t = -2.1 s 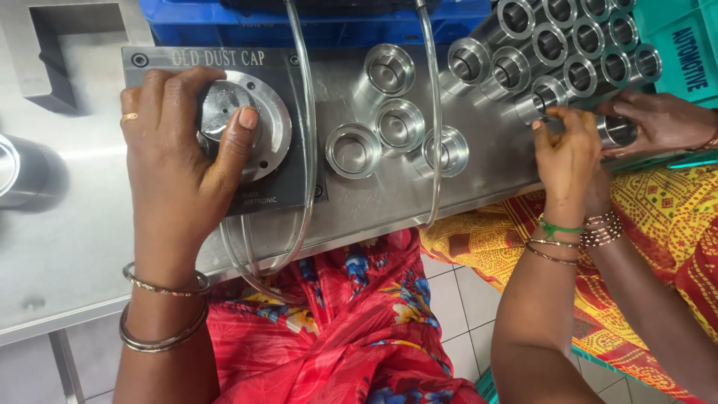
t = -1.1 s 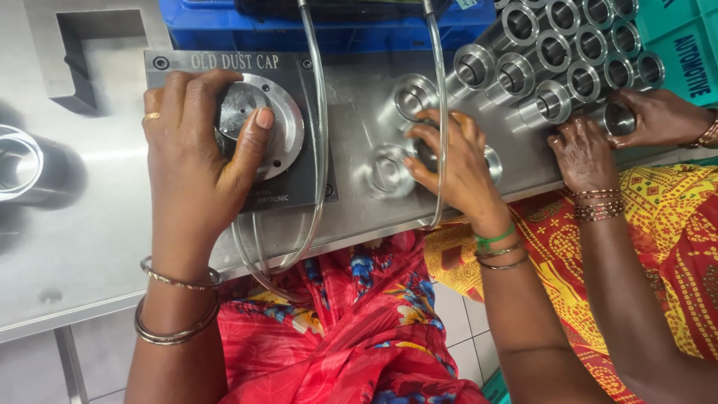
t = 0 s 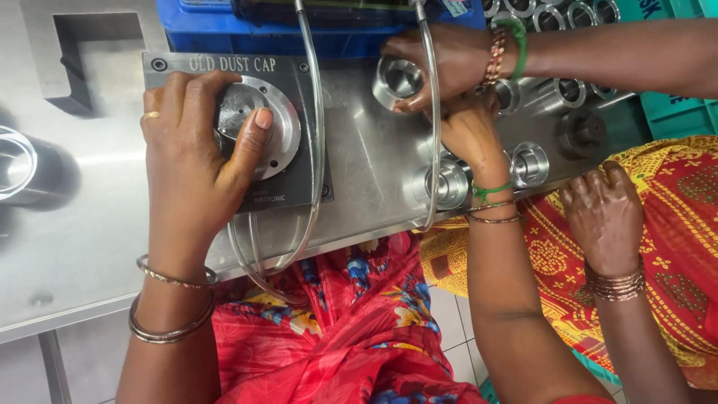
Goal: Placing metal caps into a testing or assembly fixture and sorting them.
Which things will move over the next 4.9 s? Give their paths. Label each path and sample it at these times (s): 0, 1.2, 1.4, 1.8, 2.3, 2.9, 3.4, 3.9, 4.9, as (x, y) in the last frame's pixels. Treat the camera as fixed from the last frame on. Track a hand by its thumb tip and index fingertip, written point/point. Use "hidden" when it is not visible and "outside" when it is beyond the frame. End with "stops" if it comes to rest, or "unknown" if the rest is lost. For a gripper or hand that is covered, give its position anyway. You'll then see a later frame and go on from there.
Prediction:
steel dust cap: hidden (436, 77) (436, 77) (432, 72) (462, 147) (238, 129) (229, 111) (234, 105) (238, 99)
steel dust cap: (445, 185) (474, 169) (497, 151) (415, 164) stops
steel dust cap: hidden (519, 157) (543, 134) (549, 167) stops
left hand: (265, 117)/(233, 92) (275, 121)/(238, 95) (275, 120)/(238, 94) (270, 121)/(232, 93) (196, 80)/(182, 58) (110, 70)/(130, 63) (86, 82)/(93, 57) (188, 92)/(198, 66) (186, 77)/(202, 83)
right hand: (431, 106)/(441, 83) (451, 174)/(467, 153) (476, 153)/(492, 132) (420, 124)/(438, 89) (431, 161)/(468, 125) (202, 184)/(198, 67) (205, 176)/(200, 77) (212, 164)/(227, 89) (209, 160)/(255, 102)

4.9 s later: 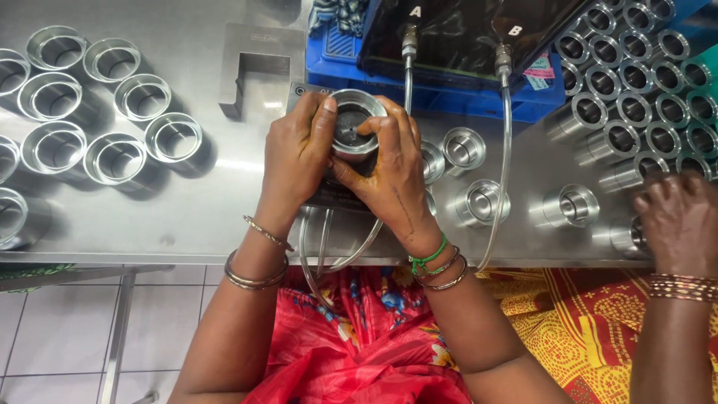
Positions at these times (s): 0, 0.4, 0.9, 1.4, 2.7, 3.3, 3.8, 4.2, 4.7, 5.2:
steel dust cap: (355, 121) (352, 123) (350, 122) (350, 124) (349, 131) (355, 138) (357, 139) (355, 139) (219, 139) (249, 136)
steel dust cap: (485, 202) (485, 202) (485, 202) (485, 202) (485, 202) (485, 202) (484, 212) (475, 224) (471, 221) (539, 209)
left hand: (329, 100)/(334, 106) (332, 103)/(335, 106) (333, 105)/(337, 108) (332, 105)/(335, 109) (331, 104)/(331, 118) (390, 181)/(355, 111) (366, 192)/(364, 128) (375, 189)/(358, 113) (261, 167)/(226, 143) (270, 170)/(264, 150)
right hand: (324, 160)/(367, 125) (325, 165)/(366, 132) (322, 165)/(364, 124) (325, 167)/(367, 101) (319, 160)/(360, 91) (504, 198)/(509, 191) (450, 227)/(475, 222) (443, 239)/(468, 227) (435, 237)/(472, 199) (505, 210)/(547, 197)

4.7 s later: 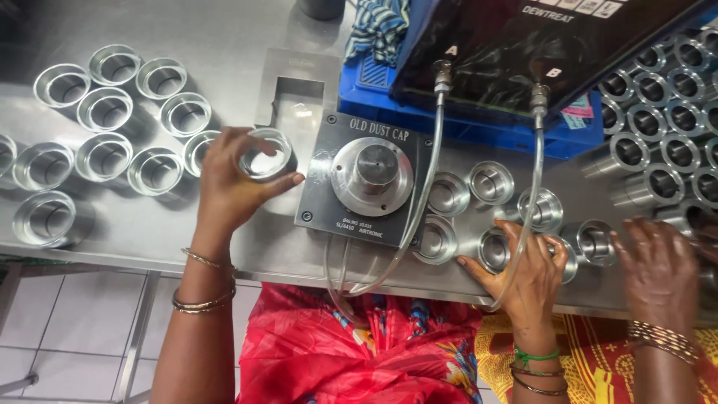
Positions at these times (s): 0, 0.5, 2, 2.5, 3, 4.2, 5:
steel dust cap: (266, 154) (292, 150) (267, 149) (202, 143) (155, 113) (134, 94) (134, 94)
steel dust cap: (497, 249) (569, 245) (375, 161) (375, 161) (375, 161) (389, 148) (293, 122)
steel dust cap: (560, 260) (560, 260) (560, 260) (548, 244) (526, 247) (541, 248) (528, 259)
steel dust cap: (204, 153) (204, 153) (206, 147) (148, 140) hidden (84, 120) (84, 120)
steel dust cap: (155, 171) (155, 171) (155, 171) (101, 207) (65, 197) stops
left hand: (298, 180)/(268, 155) (304, 181)/(300, 162) (286, 180)/(259, 163) (226, 174)/(192, 149) (182, 146)/(143, 132) (408, 184)/(385, 115) (305, 151)/(292, 137)
right hand: (459, 261)/(500, 227) (534, 242)/(579, 233) (350, 196)/(373, 133) (529, 236)/(539, 231) (503, 248)/(522, 236) (521, 246)/(539, 231) (493, 255)/(534, 239)

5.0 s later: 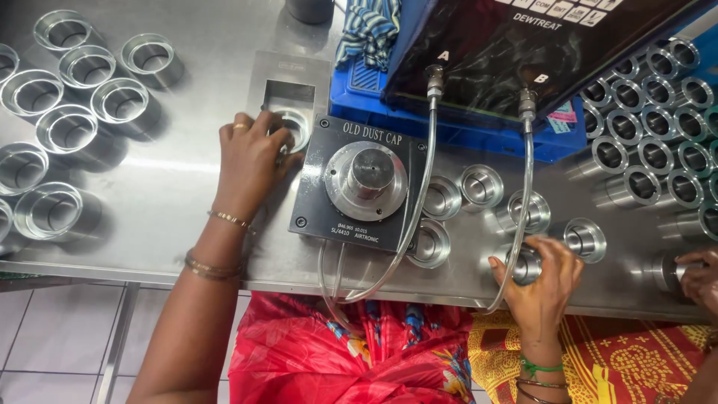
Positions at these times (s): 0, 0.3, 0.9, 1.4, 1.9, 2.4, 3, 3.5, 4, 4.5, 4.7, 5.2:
steel dust cap: (288, 131) (290, 113) (290, 114) (279, 153) (131, 181) (105, 170) (105, 170) (105, 170) (105, 170) (105, 170) (105, 170) (90, 166)
steel dust cap: (527, 211) (527, 211) (527, 211) (527, 211) (521, 213) (512, 233) (509, 239) stops
steel dust cap: (524, 264) (515, 264) (401, 184) (369, 172) (369, 172) (383, 170) (389, 169) (263, 161) (285, 132) (284, 126) (255, 167) (153, 162)
left hand: (300, 160)/(287, 146) (306, 140)/(296, 127) (315, 149)/(297, 129) (306, 173)/(281, 167) (179, 195)/(151, 197) (411, 209)/(383, 131) (408, 210)/(400, 140) (291, 179)/(264, 148) (289, 164)/(279, 133) (299, 156)/(279, 145) (286, 192)/(255, 170) (196, 176)/(142, 167)
right hand: (490, 261)/(530, 243) (485, 261)/(526, 242) (368, 204)/(393, 153) (381, 192)/(408, 145) (493, 239)/(514, 234) (483, 249)/(509, 249) (482, 252)/(504, 252) (479, 251)/(502, 250) (476, 252)/(500, 251) (475, 252)/(498, 255) (476, 254)/(498, 256) (475, 257)/(499, 262)

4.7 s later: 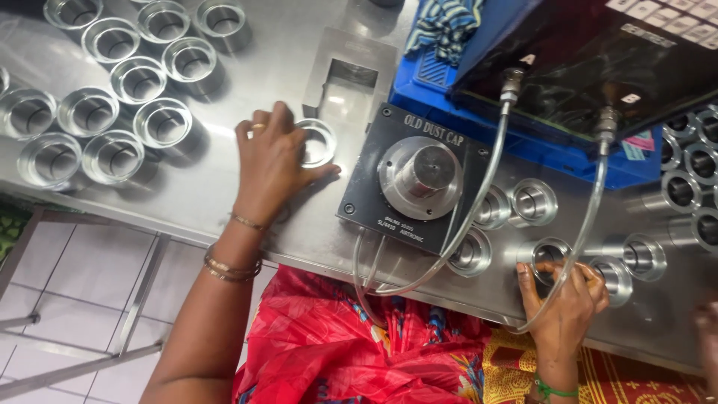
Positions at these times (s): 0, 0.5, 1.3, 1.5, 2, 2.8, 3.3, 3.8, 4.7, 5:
steel dust cap: (163, 122) (151, 115) (105, 104) (105, 104) (105, 104) (105, 104) (105, 104) (105, 104) hidden hidden
steel dust cap: (551, 260) (549, 262) (554, 275) (628, 271) (459, 172) (471, 163) (463, 164) (475, 172) (469, 184) (480, 180)
steel dust cap: (313, 144) (207, 120) (159, 88) stops
steel dust cap: (533, 202) (533, 202) (533, 202) (533, 202) (533, 202) (533, 202) (533, 202) (533, 202) (527, 255) (523, 248)
left hand: (337, 173)/(309, 145) (247, 140)/(196, 123) (412, 159)/(400, 134) (440, 158)/(442, 141) (417, 140)/(426, 127) (449, 145)/(435, 124) (455, 146)/(440, 120) (459, 212)/(466, 147) (457, 205)/(459, 150) (467, 230)/(469, 135)
right hand: (517, 269)/(538, 275) (514, 272)/(538, 281) (522, 275)/(570, 260) (602, 257)/(665, 252) (412, 182)/(461, 123) (415, 201)/(473, 127) (418, 202)/(470, 133) (538, 235)/(572, 214) (492, 263)/(550, 234) (603, 271)/(623, 229)

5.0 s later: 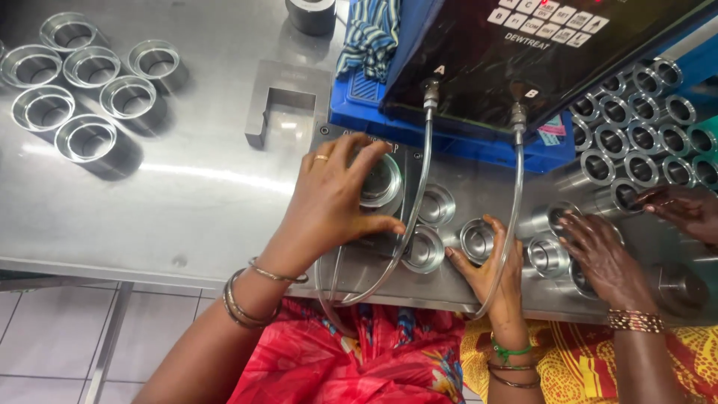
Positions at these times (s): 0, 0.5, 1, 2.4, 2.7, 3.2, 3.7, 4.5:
steel dust cap: (378, 180) (328, 115) (288, 158) (294, 122) (243, 167) (143, 158) stops
steel dust cap: (479, 240) (484, 250) (508, 213) (375, 178) (375, 178) (376, 181) (380, 178) (294, 155)
steel dust cap: (434, 204) (434, 204) (434, 204) (434, 204) (476, 227) (489, 243) (488, 245) (567, 243)
left hand: (403, 228)/(385, 143) (373, 146)/(326, 81) (310, 179)/(291, 158) (305, 150)/(288, 136) (261, 185)/(244, 170) (401, 217)/(384, 151) (405, 218)/(392, 153) (309, 183)/(302, 164)
right hand: (548, 249)/(557, 208) (567, 241)/(545, 214) (468, 226)/(531, 177) (478, 220)/(479, 205) (456, 251)/(479, 230) (453, 253)/(485, 218) (451, 254)/(486, 219) (529, 243)/(575, 217)

